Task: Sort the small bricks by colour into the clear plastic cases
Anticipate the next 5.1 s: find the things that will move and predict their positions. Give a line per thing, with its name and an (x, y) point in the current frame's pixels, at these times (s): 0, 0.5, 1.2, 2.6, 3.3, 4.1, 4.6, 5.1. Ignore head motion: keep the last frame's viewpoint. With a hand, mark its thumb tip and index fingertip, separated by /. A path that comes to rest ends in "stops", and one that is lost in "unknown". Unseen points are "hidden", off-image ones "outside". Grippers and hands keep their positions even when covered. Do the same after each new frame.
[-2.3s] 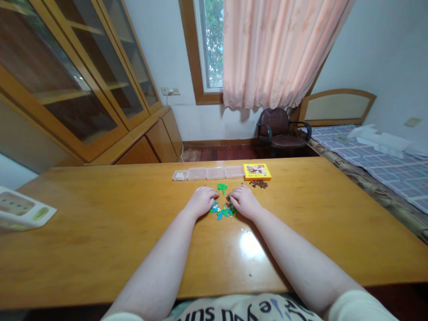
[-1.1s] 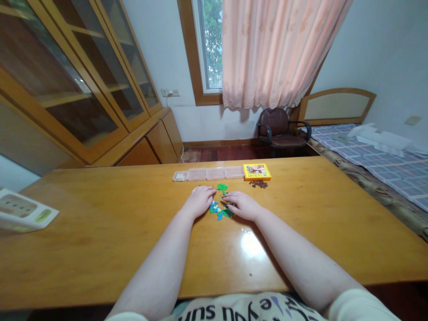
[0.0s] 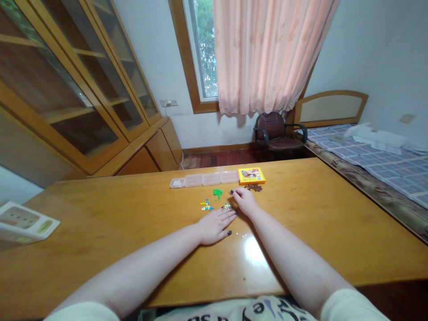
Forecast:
left hand: (231, 233)/(237, 217) (235, 220)/(220, 206) (225, 237)/(238, 225) (200, 203)/(208, 194) (206, 206)/(216, 203) (203, 203)/(211, 197) (202, 203)/(211, 198) (201, 205)/(211, 201)
right hand: (232, 192)/(231, 196) (232, 194)/(230, 198) (232, 194)/(230, 198) (226, 212)/(217, 206) (229, 210)/(219, 206) (231, 207)/(223, 207) (233, 202)/(228, 206) (231, 206)/(224, 206)

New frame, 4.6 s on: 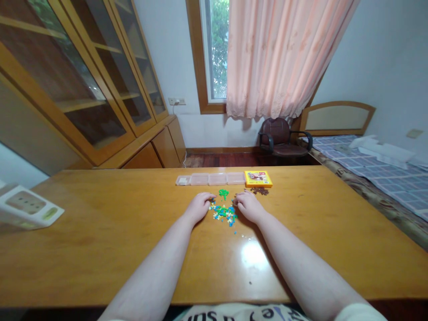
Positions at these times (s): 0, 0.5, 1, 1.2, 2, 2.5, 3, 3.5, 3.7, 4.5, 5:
left hand: (207, 201)/(217, 197) (207, 203)/(217, 200) (209, 205)/(219, 205) (210, 206)/(219, 207) (210, 206)/(219, 208) (211, 206)/(219, 208) (211, 206)/(219, 209) (208, 204)/(216, 207) (211, 205)/(218, 208) (214, 206)/(222, 209) (214, 207)/(222, 209)
right hand: (239, 203)/(233, 206) (238, 206)/(229, 206) (235, 215)/(223, 207) (237, 209)/(228, 206) (238, 209)/(229, 209) (235, 203)/(233, 207) (231, 209)/(224, 208) (227, 213)/(221, 207) (228, 209)/(224, 204) (230, 205)/(228, 209) (231, 205)/(227, 204)

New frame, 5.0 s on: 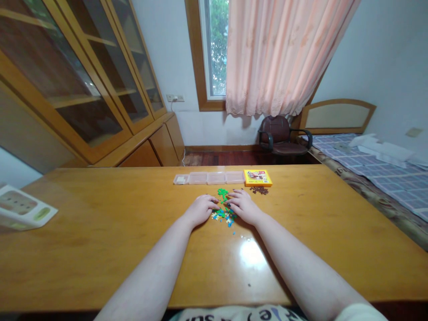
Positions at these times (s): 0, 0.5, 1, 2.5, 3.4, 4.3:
left hand: (212, 207)/(221, 209) (211, 206)/(219, 207) (214, 210)/(221, 213) (214, 213)/(222, 210) (206, 211)/(211, 213) (203, 206)/(209, 209)
right hand: (229, 205)/(225, 204) (228, 206)/(225, 211) (232, 200)/(227, 200) (232, 200)/(234, 210) (230, 203)/(230, 206) (230, 202)/(230, 206)

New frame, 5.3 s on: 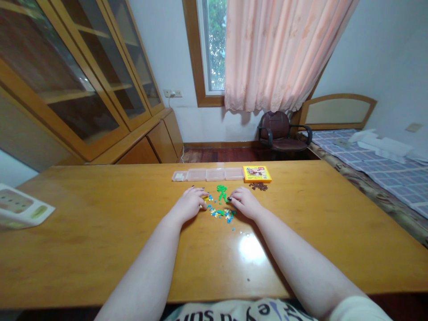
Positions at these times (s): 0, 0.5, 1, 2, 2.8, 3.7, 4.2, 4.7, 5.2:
left hand: (203, 206)/(207, 209) (203, 204)/(209, 208) (202, 203)/(211, 204) (208, 206)/(214, 210) (206, 207)/(212, 211) (205, 202)/(213, 201) (207, 203)/(216, 201) (208, 206)/(216, 210) (210, 209)/(216, 214)
right hand: (228, 199)/(230, 204) (228, 199)/(230, 203) (228, 199)/(230, 204) (228, 199)/(230, 204) (221, 221)/(214, 210) (220, 215)/(217, 203) (221, 214)/(218, 203) (224, 210)/(219, 206) (225, 213)/(219, 212)

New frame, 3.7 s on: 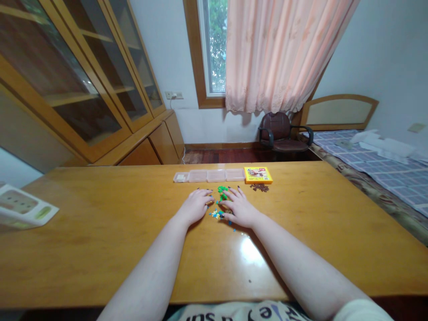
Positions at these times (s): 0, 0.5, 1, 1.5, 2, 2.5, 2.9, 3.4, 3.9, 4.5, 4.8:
left hand: (206, 204)/(214, 202) (208, 205)/(217, 202) (209, 208)/(217, 211) (211, 210)/(217, 215) (210, 208)/(217, 211) (209, 208)/(214, 212) (209, 207)/(214, 213) (209, 207)/(217, 210) (213, 210)/(221, 214) (210, 206)/(214, 211) (210, 205)/(214, 209)
right hand: (221, 217)/(218, 205) (222, 215)/(219, 205) (225, 212)/(220, 208) (226, 214)/(221, 213) (227, 216)/(220, 213) (224, 218)/(218, 212) (224, 221)/(217, 216) (226, 208)/(221, 205) (230, 210)/(225, 213) (231, 217)/(224, 218) (230, 211)/(222, 211)

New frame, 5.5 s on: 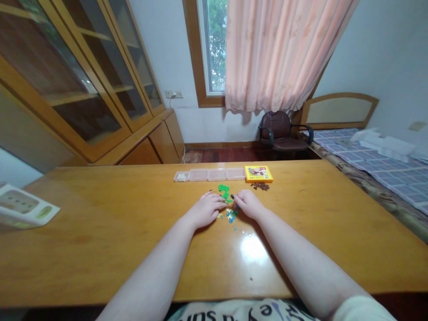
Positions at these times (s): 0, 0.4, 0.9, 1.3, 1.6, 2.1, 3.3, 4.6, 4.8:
left hand: (217, 211)/(229, 209) (222, 217)/(234, 216) (220, 213)/(230, 212) (219, 210)/(228, 211) (219, 210)/(228, 210) (219, 210)/(229, 210) (222, 220)/(235, 217) (213, 202)/(219, 198) (214, 203)/(220, 201)
right hand: (233, 196)/(235, 208) (235, 196)/(237, 208) (235, 196)/(231, 198) (234, 196)/(230, 198) (235, 194)/(236, 201) (237, 194)/(239, 203) (234, 202)/(238, 211) (231, 201)/(235, 208) (229, 206)/(230, 209)

